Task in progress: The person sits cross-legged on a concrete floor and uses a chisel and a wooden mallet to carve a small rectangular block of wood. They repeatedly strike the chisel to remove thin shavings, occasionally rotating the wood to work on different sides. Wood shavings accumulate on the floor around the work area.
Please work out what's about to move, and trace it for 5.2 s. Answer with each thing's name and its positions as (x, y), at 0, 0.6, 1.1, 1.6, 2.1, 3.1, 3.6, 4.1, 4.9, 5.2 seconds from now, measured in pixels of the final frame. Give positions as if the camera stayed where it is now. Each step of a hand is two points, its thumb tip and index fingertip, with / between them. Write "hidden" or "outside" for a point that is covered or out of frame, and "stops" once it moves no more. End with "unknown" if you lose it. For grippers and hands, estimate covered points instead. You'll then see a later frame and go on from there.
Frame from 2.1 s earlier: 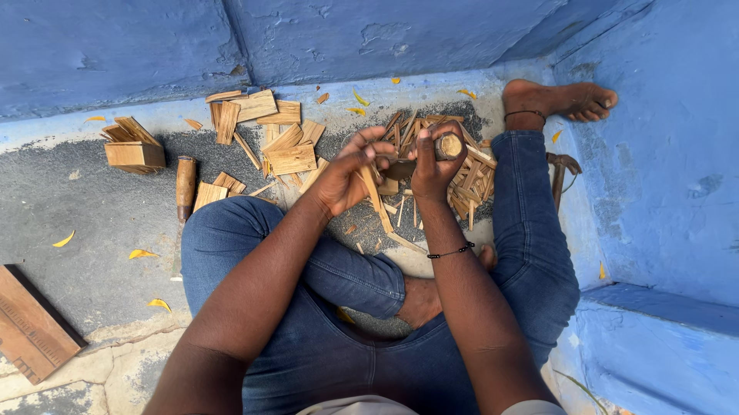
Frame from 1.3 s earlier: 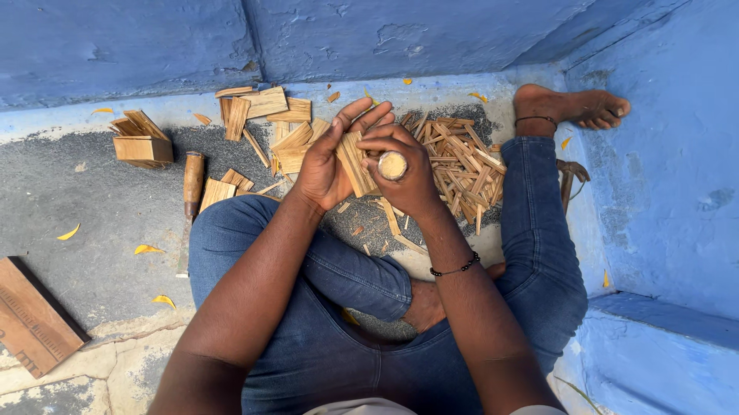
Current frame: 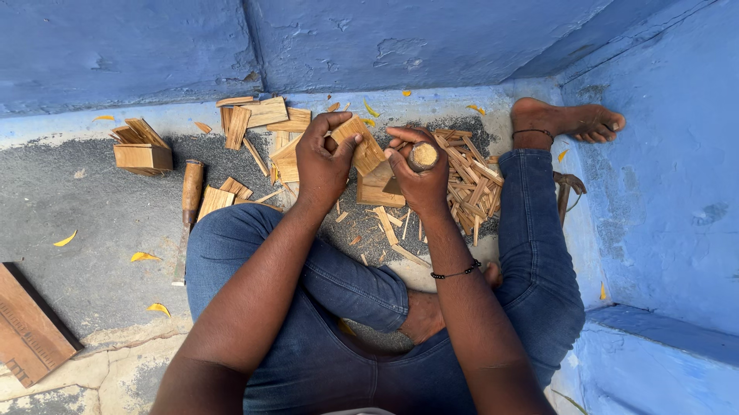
small rectangular wood piece: (358, 145) (378, 151) (336, 122) (368, 137) (343, 117) (380, 144) (384, 145) (323, 109) (359, 133) (375, 144)
wide-bladed chisel with dark round handle: (412, 167) (414, 168) (407, 174) (407, 166) (383, 180) (413, 162) (412, 163) (417, 172) (405, 167) (413, 163)
left hand: (356, 140)/(348, 121) (385, 174)/(380, 137) (330, 121)/(346, 128) (380, 158)/(380, 124) (342, 128)/(350, 127) (392, 173)/(379, 112) (386, 171)/(379, 129) (346, 129)/(331, 105) (369, 150)/(355, 147) (378, 161)/(374, 150)
right hand: (386, 152)/(388, 131) (389, 154)/(395, 154) (381, 162)/(388, 163) (382, 150)/(385, 141) (356, 175)/(362, 174) (391, 148)/(392, 146) (393, 147)/(398, 149) (401, 153)/(408, 154) (377, 152)/(385, 148) (389, 144)/(396, 139)

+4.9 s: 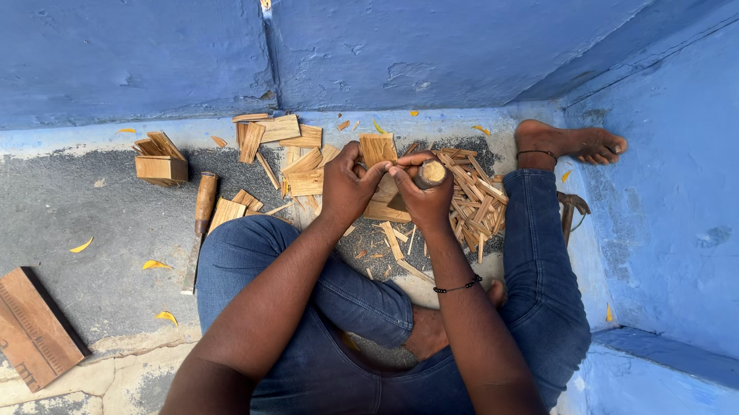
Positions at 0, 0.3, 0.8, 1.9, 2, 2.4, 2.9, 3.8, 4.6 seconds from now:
small rectangular wood piece: (378, 150) (392, 161) (396, 168) (395, 190) (395, 190) (397, 190) (400, 195) (401, 196) (407, 193)
wide-bladed chisel with dark round handle: (420, 183) (428, 180) (428, 179) (466, 170) (463, 172) (469, 158) (484, 184) (474, 183) (477, 181)
left hand: (386, 166)/(373, 163) (395, 177)/(391, 167) (407, 198)/(389, 174) (402, 212)/(400, 174) (403, 211)/(401, 174) (403, 212)/(403, 175) stops
right hand: (394, 169)/(401, 164) (406, 161)/(412, 157) (405, 163)/(408, 161) (464, 161)/(478, 158) (459, 162)/(475, 159) (457, 157)/(476, 138) (497, 152)/(504, 158) (503, 161)/(500, 174) (504, 162)/(505, 171)

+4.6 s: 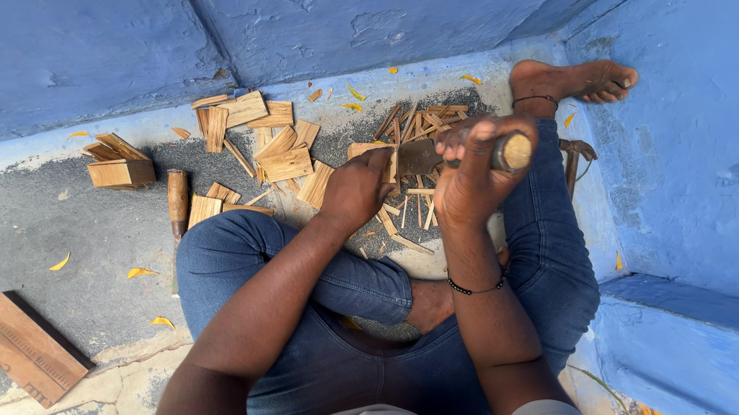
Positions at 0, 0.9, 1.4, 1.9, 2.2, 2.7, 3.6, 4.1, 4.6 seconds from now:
small rectangular wood piece: (389, 166) (377, 161) (382, 170) (384, 175) (386, 174) (388, 172) (387, 181) (391, 180) (393, 179)
wide-bladed chisel with dark round handle: (455, 154) (420, 129) (440, 149) (439, 161) (442, 160) (439, 172) (439, 172) (432, 170) (447, 172)
left hand: (392, 188)/(387, 150) (372, 163)/(382, 142) (374, 172)/(393, 154) (372, 181)/(396, 164) (373, 183)/(396, 167) (372, 182)/(396, 164) (396, 183)/(396, 174) (389, 187)/(398, 171) (377, 195)/(401, 168)
right hand: (483, 129)/(488, 137) (415, 116)/(425, 102) (446, 117)/(456, 129) (431, 135)/(451, 135) (439, 136)/(455, 138) (439, 150)/(459, 152) (444, 141)/(463, 145) (423, 141)/(440, 145) (451, 142)/(468, 146)

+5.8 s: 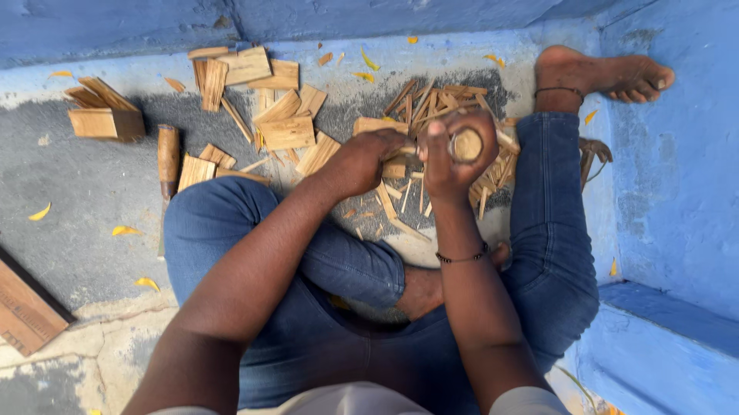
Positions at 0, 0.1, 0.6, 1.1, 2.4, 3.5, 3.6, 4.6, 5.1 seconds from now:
wide-bladed chisel with dark round handle: (441, 149) (449, 155) (457, 157) (448, 149) (439, 149) (457, 149) (455, 148) (460, 146) (450, 147)
left hand: (382, 162)/(411, 140) (381, 163)/(414, 141) (384, 163)/(411, 141) (382, 163)/(412, 140) (384, 128)/(398, 130) (400, 138)/(409, 135) (400, 137)/(409, 137) (397, 134)/(406, 136) (396, 139)/(407, 144)
right hand: (438, 128)/(455, 132) (445, 124)/(461, 127) (458, 134)/(473, 139) (440, 126)/(456, 132) (448, 119)/(462, 125) (460, 126)/(473, 130) (452, 124)/(465, 128) (465, 123)/(476, 126) (442, 131)/(454, 133)

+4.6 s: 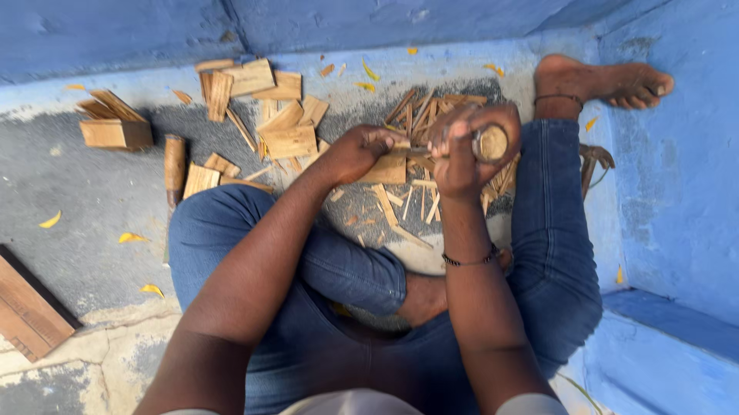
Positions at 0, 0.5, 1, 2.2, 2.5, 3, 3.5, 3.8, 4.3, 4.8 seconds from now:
small rectangular wood piece: (397, 146) (397, 149) (381, 150) (364, 116) (389, 154) (391, 154) (397, 145) (404, 177) (380, 144) (397, 154)
wide-bladed chisel with dark round handle: (453, 149) (444, 150) (426, 147) (442, 135) (469, 151) (485, 150) (500, 144) (531, 142) (515, 150) (495, 150)
left hand: (394, 139)/(404, 140) (393, 144)/(404, 148) (378, 131)/(388, 131) (376, 119)/(366, 116) (392, 162)/(388, 147) (391, 164)/(393, 148) (387, 145)/(413, 126) (394, 184)/(417, 170) (371, 130)/(381, 133) (398, 160)/(402, 150)
right hand: (456, 125)/(468, 128) (435, 134)/(448, 136) (416, 128)/(429, 134) (429, 114)/(438, 107) (489, 109)/(503, 113) (523, 115)/(527, 122) (593, 122)/(563, 114) (645, 136)/(610, 123) (583, 116)/(573, 118) (534, 125)/(533, 122)

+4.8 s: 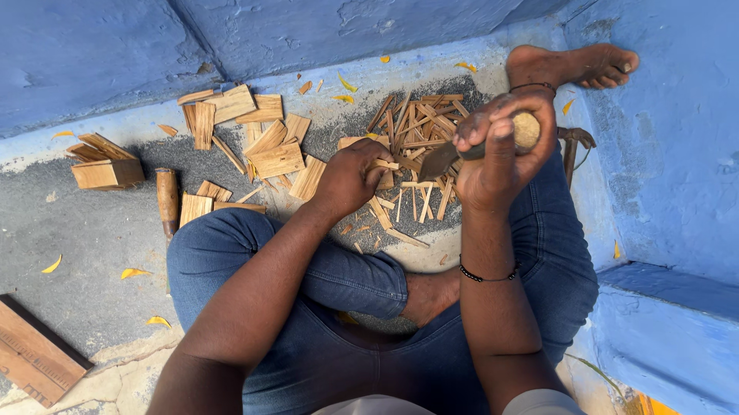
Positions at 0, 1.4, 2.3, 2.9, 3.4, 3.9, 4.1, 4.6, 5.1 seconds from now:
wide-bladed chisel with dark round handle: (471, 149) (453, 137) (446, 136) (441, 145) (443, 152) (459, 156) (436, 135) (418, 132) (424, 131)
left hand: (386, 171)/(389, 161) (383, 172)/(387, 156) (383, 167)/(384, 154) (380, 164)/(384, 150) (374, 165)/(381, 152) (383, 161)/(388, 149) (381, 159)/(384, 146) stops
right hand: (504, 120)/(504, 118) (504, 122)/(443, 113) (480, 120)/(447, 109) (486, 121)/(459, 119) (491, 149)/(452, 141) (511, 162)/(476, 147) (473, 113)/(446, 116) (434, 103)/(415, 110) (452, 105)/(431, 111)

